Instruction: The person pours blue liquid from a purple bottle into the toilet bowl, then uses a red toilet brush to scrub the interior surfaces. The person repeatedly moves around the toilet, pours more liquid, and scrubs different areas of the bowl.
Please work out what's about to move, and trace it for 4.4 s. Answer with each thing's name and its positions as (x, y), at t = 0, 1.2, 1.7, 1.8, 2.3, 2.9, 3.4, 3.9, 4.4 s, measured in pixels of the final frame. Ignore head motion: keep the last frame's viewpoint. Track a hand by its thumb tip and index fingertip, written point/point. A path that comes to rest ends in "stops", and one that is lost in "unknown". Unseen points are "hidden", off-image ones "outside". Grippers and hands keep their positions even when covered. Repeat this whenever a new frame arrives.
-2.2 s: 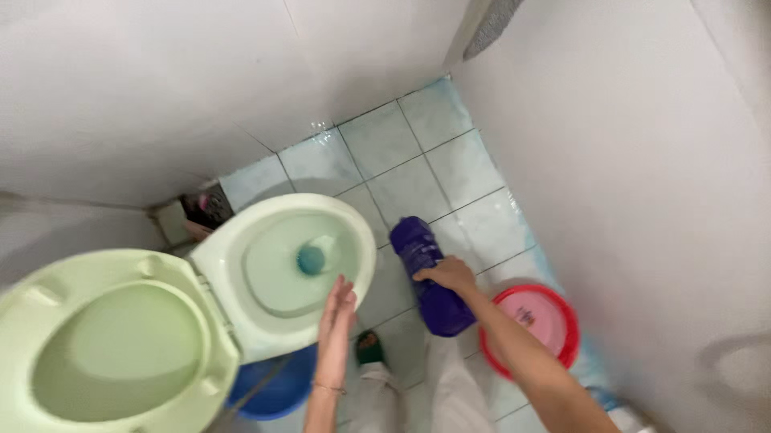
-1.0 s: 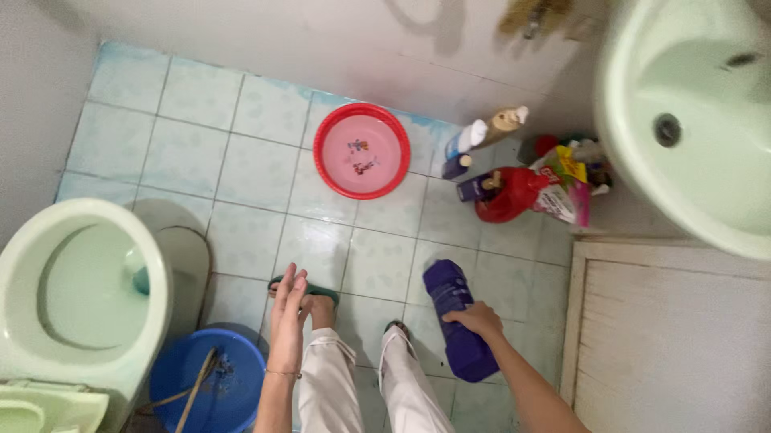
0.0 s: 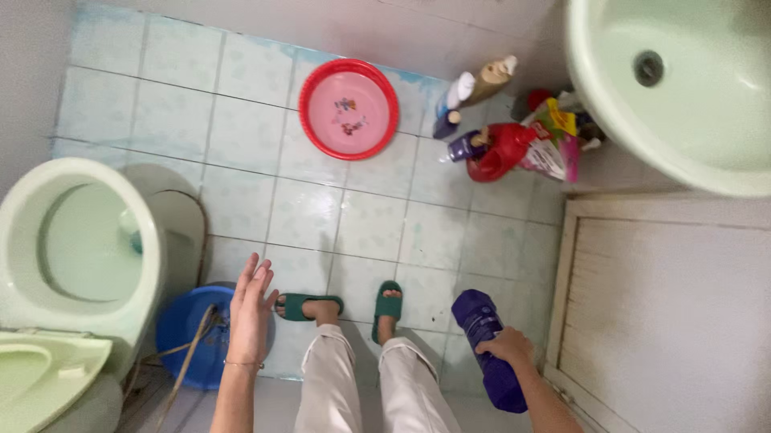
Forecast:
purple cleaner bottle: (492, 350) (226, 322) (233, 281) (232, 271) (203, 230) (138, 194) (183, 241) (270, 326) (321, 395)
left hand: (261, 270)/(255, 255) (5, 392)/(45, 366) (67, 312)/(107, 299) (72, 287)/(110, 278) (100, 241)/(121, 240) (91, 239)/(113, 241) (130, 282)/(152, 277) (248, 383)/(259, 376) outside
right hand: (479, 352)/(500, 341) (202, 325)/(250, 313) (209, 272)/(237, 266) (212, 265)/(243, 265) (179, 233)/(212, 227) (124, 208)/(158, 183) (169, 258)/(202, 236) (261, 341)/(285, 321) (310, 413)/(322, 373)

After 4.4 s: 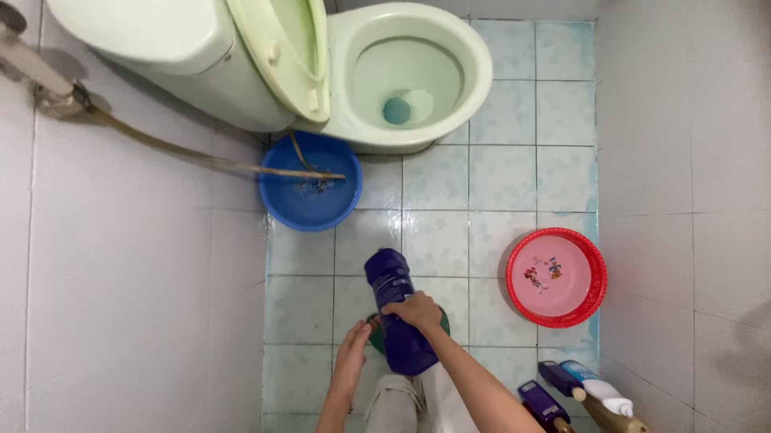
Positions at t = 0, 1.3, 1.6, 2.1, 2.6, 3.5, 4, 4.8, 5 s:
purple cleaner bottle: (400, 312) (413, 248) (443, 218) (501, 139) (526, 64) (459, 18) outside outside outside
left hand: (367, 322)/(359, 323) (339, 321)/(335, 326) (340, 300)/(333, 310) (472, 122)/(464, 132) (485, 23)/(470, 55) (451, 12)/(445, 42) (447, 2)/(439, 33) (436, 9)/(432, 48) (435, 3)/(430, 43)
right hand: (384, 311)/(414, 301) (399, 253)/(424, 244) (432, 222)/(457, 214) (489, 146)/(507, 133) (521, 73)/(531, 45) (464, 26)/(450, 11) outside outside outside

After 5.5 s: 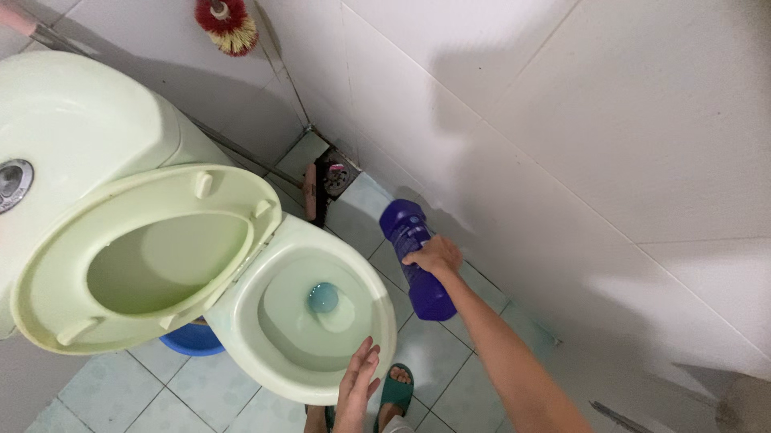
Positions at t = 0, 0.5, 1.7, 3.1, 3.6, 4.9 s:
purple cleaner bottle: (417, 260) (446, 306) outside (149, 385) (190, 351) outside
left hand: (371, 349)/(366, 341) (383, 367)/(377, 360) outside outside outside outside
right hand: (405, 263)/(427, 252) (434, 315)/(458, 308) outside (123, 393)/(175, 379) (164, 349)/(212, 338) outside

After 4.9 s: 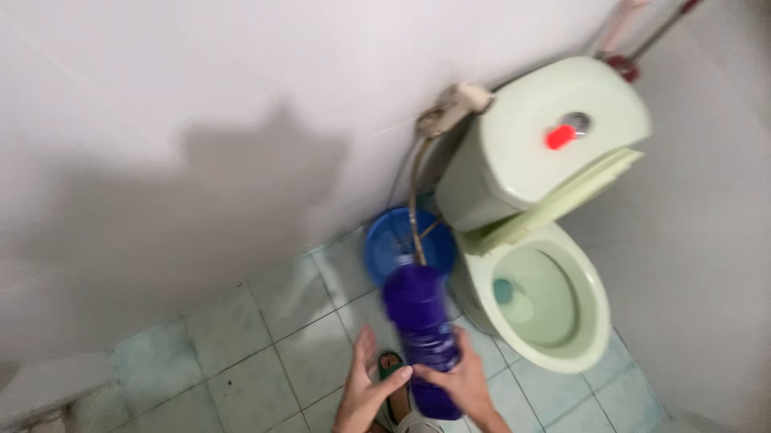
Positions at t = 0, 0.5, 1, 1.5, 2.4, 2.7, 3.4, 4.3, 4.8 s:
purple cleaner bottle: (424, 338) (311, 428) outside outside outside outside outside outside outside
red bottle cap: (560, 136) (560, 136) (560, 136) (529, 224) (695, 384) outside outside outside outside
left hand: (403, 367)/(365, 330) outside/(269, 369) outside outside outside/(573, 351) outside outside outside outside
right hand: (417, 370)/(442, 328) outside/(351, 390) (554, 242)/(544, 215) (573, 258)/(559, 218) outside outside outside outside outside

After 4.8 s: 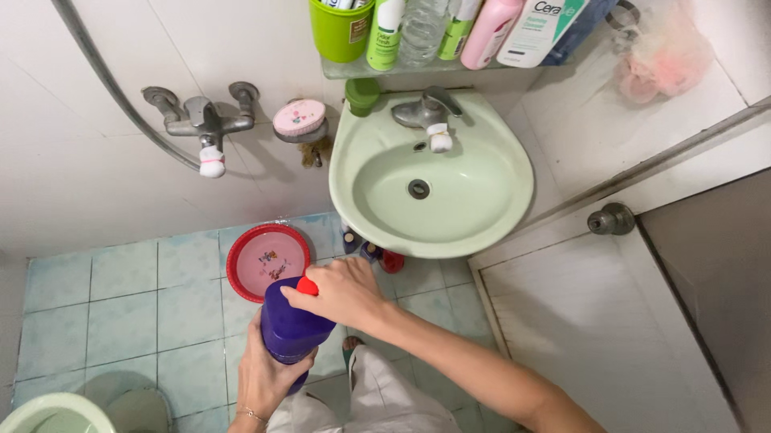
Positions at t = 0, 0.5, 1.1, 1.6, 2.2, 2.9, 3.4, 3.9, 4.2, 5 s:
purple cleaner bottle: (294, 330) (302, 320) (316, 313) (341, 309) (306, 292) (293, 231) (312, 238) (410, 215) (410, 195) (376, 228)
red bottle cap: (308, 285) (315, 279) (333, 269) (362, 258) (413, 180) (454, 315) (448, 308) (462, 346) (462, 352) (455, 291)
left hand: (314, 351)/(264, 309) (319, 343)/(275, 296) (330, 332)/(291, 286) (352, 332)/(329, 262) (329, 293)/(308, 239) (323, 207)/(308, 216) (342, 224)/(333, 222) (422, 189)/(405, 198) (419, 168)/(401, 178) (408, 217)/(393, 214)
right hand: (284, 299)/(317, 293) (301, 294)/(330, 279) (325, 284)/(334, 267) (351, 267)/(358, 253) (410, 195)/(413, 178) (451, 322)/(452, 317) (444, 313)/(445, 311) (455, 346)/(459, 343) (455, 351)/(460, 350) (451, 294)/(453, 295)

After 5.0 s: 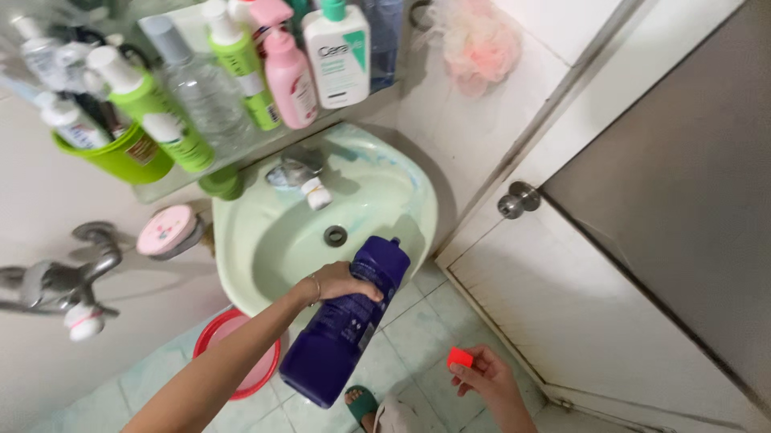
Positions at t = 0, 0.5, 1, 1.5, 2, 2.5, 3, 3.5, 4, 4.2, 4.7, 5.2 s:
purple cleaner bottle: (345, 321) (262, 335) (271, 356) (363, 326) (358, 327) (321, 412) outside outside outside outside outside outside
red bottle cap: (459, 358) (424, 314) (429, 302) (471, 317) (446, 304) (330, 339) (308, 402) (292, 381) (269, 363) (272, 373) outside outside
left hand: (375, 299)/(361, 291) (296, 309)/(296, 296) (308, 330)/(299, 316) (390, 299)/(378, 284) (374, 323)/(349, 283) outside/(296, 382) outside outside/(249, 427) outside/(237, 404) outside/(236, 410) outside outside
right hand: (456, 365)/(458, 361) (421, 323)/(423, 318) (426, 310)/(428, 305) (468, 322)/(469, 321) (444, 311)/(440, 299) (343, 350)/(321, 340) (290, 413)/(312, 380) (288, 384)/(295, 372) (271, 379)/(268, 363) (274, 387)/(273, 367) outside outside

